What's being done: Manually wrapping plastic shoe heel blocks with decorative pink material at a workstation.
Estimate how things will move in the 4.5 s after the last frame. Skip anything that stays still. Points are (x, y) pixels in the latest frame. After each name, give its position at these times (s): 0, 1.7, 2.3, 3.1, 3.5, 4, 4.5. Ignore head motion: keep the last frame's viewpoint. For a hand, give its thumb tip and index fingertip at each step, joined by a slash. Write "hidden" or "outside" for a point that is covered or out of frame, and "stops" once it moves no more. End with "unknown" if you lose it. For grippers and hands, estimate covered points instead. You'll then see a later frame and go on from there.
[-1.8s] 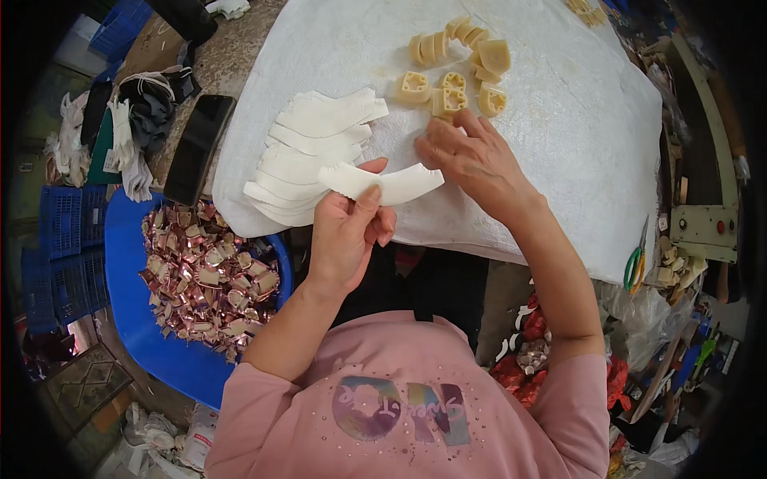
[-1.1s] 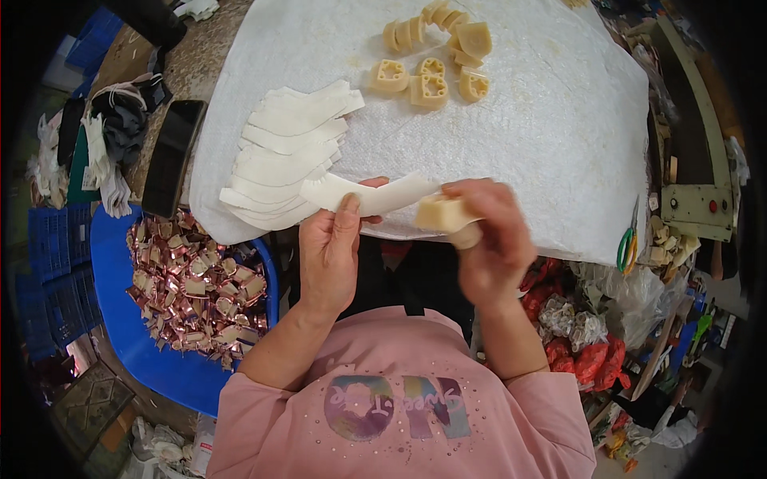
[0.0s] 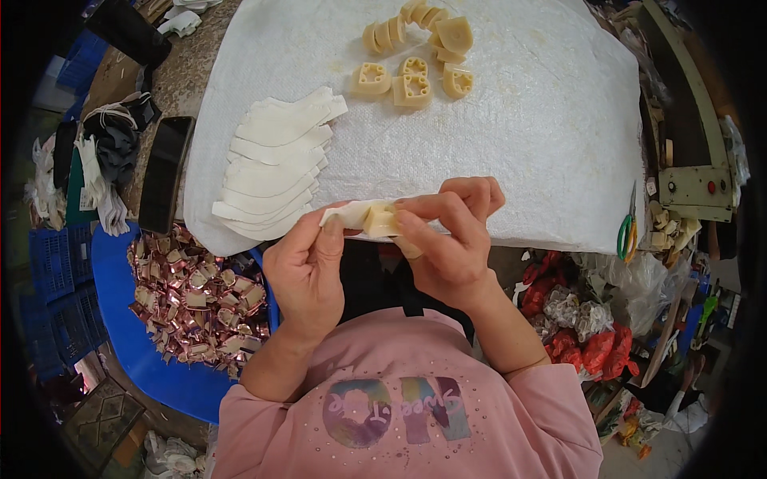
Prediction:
beige plastic heel block: (382, 220) (401, 248) (375, 234) (398, 236) (399, 248) (400, 229) (412, 238)
white-backed metallic pink strip: (361, 216) (396, 240) (392, 209) (404, 233) (396, 253) (396, 233) (405, 235)
left hand: (335, 216)/(349, 198) (401, 249)/(385, 245) (373, 249)/(369, 249) (393, 243)/(385, 244) (397, 257)/(384, 266) (403, 234)/(393, 224) (410, 238)/(401, 230)
right hand: (403, 234)/(404, 219) (403, 268)/(402, 263) (420, 240)/(414, 227) (427, 234)/(410, 216) (403, 253)/(394, 219) (413, 230)/(410, 214) (413, 235)/(421, 229)

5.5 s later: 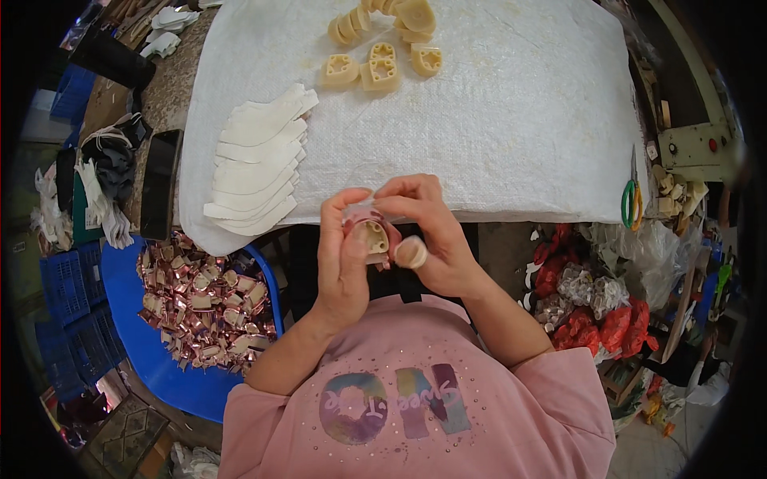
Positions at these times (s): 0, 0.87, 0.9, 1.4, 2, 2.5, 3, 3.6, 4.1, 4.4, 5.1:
beige plastic heel block: (373, 237) (376, 224) (373, 224) (386, 231) (379, 221) (386, 232) (386, 229) (376, 219) (258, 230) (160, 303) hidden
white-backed metallic pink strip: (362, 217) (374, 217) (371, 217) (374, 219) (380, 215) (380, 249) (386, 206) (379, 195) (267, 214) (157, 291) hidden
left hand: (359, 229)/(368, 186) (357, 215)/(363, 174) (360, 217)/(365, 176) (389, 245)/(367, 175) (417, 276)/(361, 173) (386, 241)/(381, 200) (405, 235)/(373, 210) (398, 217)/(359, 207) (283, 226)/(246, 211) (170, 297)/(148, 301) (311, 182)/(302, 145)
right hand: (384, 242)/(379, 205) (386, 227)/(359, 201) (386, 228)/(359, 203) (390, 194)/(371, 199) (383, 224)/(383, 205) (395, 205)/(396, 211) (401, 201)/(384, 203) (392, 200)/(374, 190) (633, 362)/(616, 316) outside (321, 111)/(305, 102)

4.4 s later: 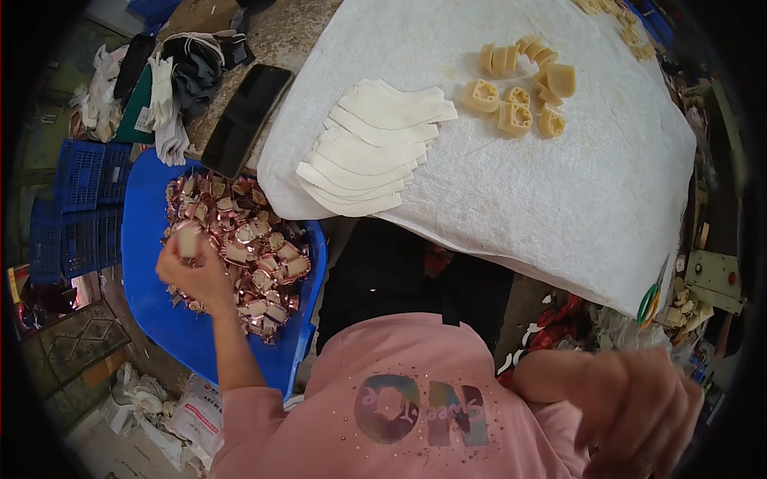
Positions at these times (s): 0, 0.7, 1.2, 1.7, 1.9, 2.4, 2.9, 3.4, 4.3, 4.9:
beige plastic heel block: (551, 122) (551, 122) (551, 122) (551, 122) (538, 117) (544, 171) (490, 246) (485, 251) (481, 236) (482, 254)
white-backed metallic pink strip: (397, 107) (388, 108) (413, 42) (435, 188) (444, 196) (441, 202) (449, 210) (464, 226) (472, 238) (478, 257)
left hand: (201, 239)/(175, 235) (411, 186)/(422, 150) (418, 192)/(421, 149) (429, 187)/(451, 178) (443, 195)/(459, 188) (440, 204)/(453, 186) (447, 219)/(472, 203) (449, 234)/(473, 220) (462, 240)/(468, 224) (473, 256)/(475, 239)
right hand: (607, 467)/(617, 465) (441, 123)/(429, 108) (515, 100)/(498, 54) (543, 128)/(555, 110) (540, 129)/(550, 112) (550, 190)/(553, 159) (488, 252)/(516, 235) (487, 252)/(512, 248) (483, 263)/(485, 258) (483, 270)/(485, 256)

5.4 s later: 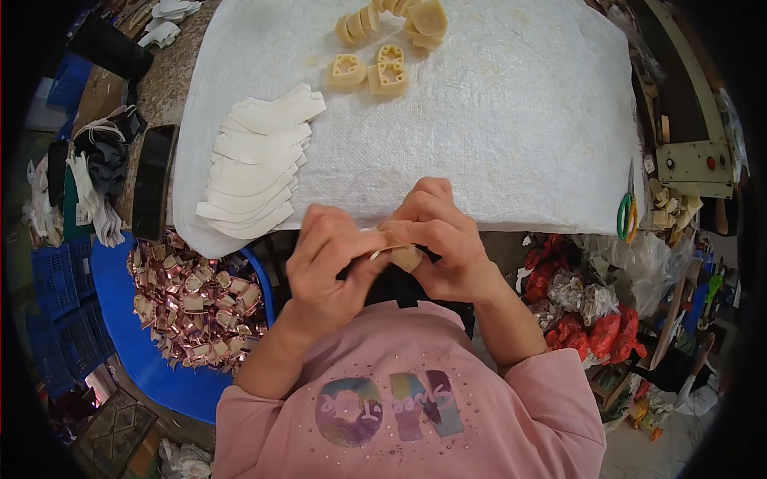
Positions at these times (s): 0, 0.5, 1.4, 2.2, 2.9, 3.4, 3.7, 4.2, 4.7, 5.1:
beige plastic heel block: (389, 245) (360, 237) (371, 236) (378, 225) (382, 228) (391, 238) (379, 241) (378, 245) (372, 223) (369, 221)
white-backed metallic pink strip: (379, 251) (379, 207) (381, 234) (384, 232) (397, 226) (377, 228) (370, 220) (369, 222) (363, 214) (352, 215)
left hand: (387, 245)/(378, 248) (359, 253)/(349, 249) (363, 248)/(359, 253) (376, 229)/(369, 216) (383, 236)/(371, 226) (367, 237)/(376, 186) (373, 237)/(374, 189) (365, 243)/(370, 188) (367, 220)/(362, 176) (304, 221)/(353, 155)
right hand: (394, 256)/(386, 246) (407, 230)/(395, 213) (403, 235)/(390, 215) (402, 220)/(388, 200) (406, 237)/(400, 209) (399, 249)/(405, 190) (388, 252)/(386, 212) (376, 238)/(361, 230) (386, 230)/(364, 201) (405, 201)/(392, 184)

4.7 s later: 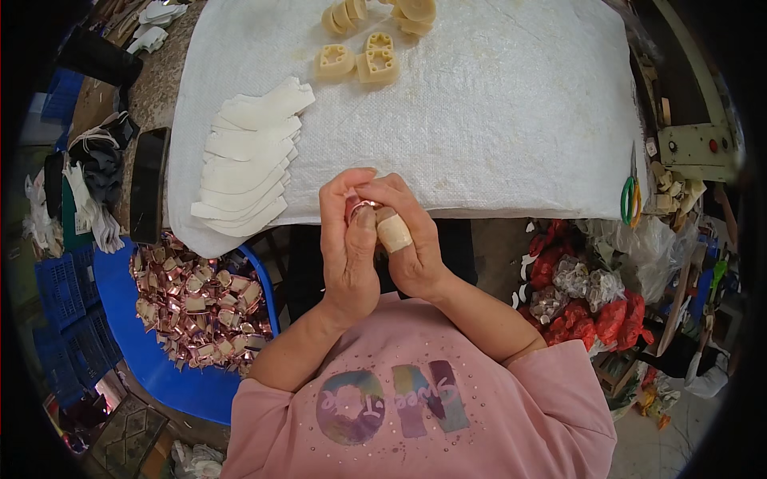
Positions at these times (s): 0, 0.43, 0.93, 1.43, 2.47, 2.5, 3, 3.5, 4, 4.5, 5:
beige plastic heel block: (366, 214) (361, 213) (368, 212) (375, 204) (389, 218) (389, 218) (367, 207) (355, 219) hidden hidden hidden
white-backed metallic pink strip: (356, 206) (344, 207) (354, 205) (375, 198) (395, 193) (399, 194) (383, 190) (355, 214) hidden hidden hidden
left hand: (359, 212)/(354, 167) (293, 216)/(343, 147) (375, 223)/(353, 161) (395, 237)/(358, 169) (403, 225)/(373, 206) (402, 225)/(373, 206) (388, 215)/(362, 194) (349, 242)/(347, 226) (145, 336)/(127, 327) (243, 212)/(238, 196) (257, 212)/(250, 202)
right hand: (380, 221)/(356, 192) (398, 190)/(384, 173) (387, 208)/(374, 202) (392, 206)/(389, 188) (408, 189)/(383, 189) (411, 189)/(384, 189) (399, 199)/(379, 180) (364, 235)/(363, 209) (335, 132)/(306, 106) (298, 148)/(270, 140) (275, 167)/(260, 162)

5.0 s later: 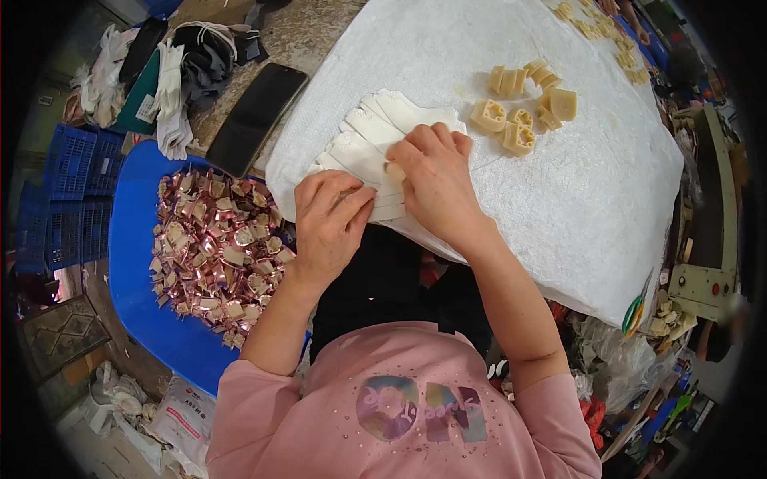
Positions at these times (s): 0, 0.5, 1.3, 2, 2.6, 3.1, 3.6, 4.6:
white-backed metallic pink strip: hidden hidden (385, 160) (385, 163) (498, 113) (457, 208) (448, 190) (467, 215)
beige plastic heel block: (521, 139) (521, 139) (521, 139) (521, 139) (521, 139) (521, 139) (515, 141) (548, 193)
beige plastic heel block: (508, 137) (508, 137) (508, 137) (508, 137) (508, 137) (508, 137) (507, 139) (526, 202)
left hand: (364, 203)/(369, 192) (366, 205)/(367, 193) (368, 203)/(372, 192) (370, 203)/(369, 190) (366, 202)/(368, 188) (457, 239)/(458, 204) (439, 196)/(458, 178) (454, 206)/(476, 199)
right hand: (404, 173)/(395, 162) (370, 154)/(355, 146) (413, 171)/(405, 151) (403, 184)/(408, 168) (514, 137)/(504, 120) (480, 230)/(485, 209) (519, 164)/(516, 132) (551, 214)/(552, 183)

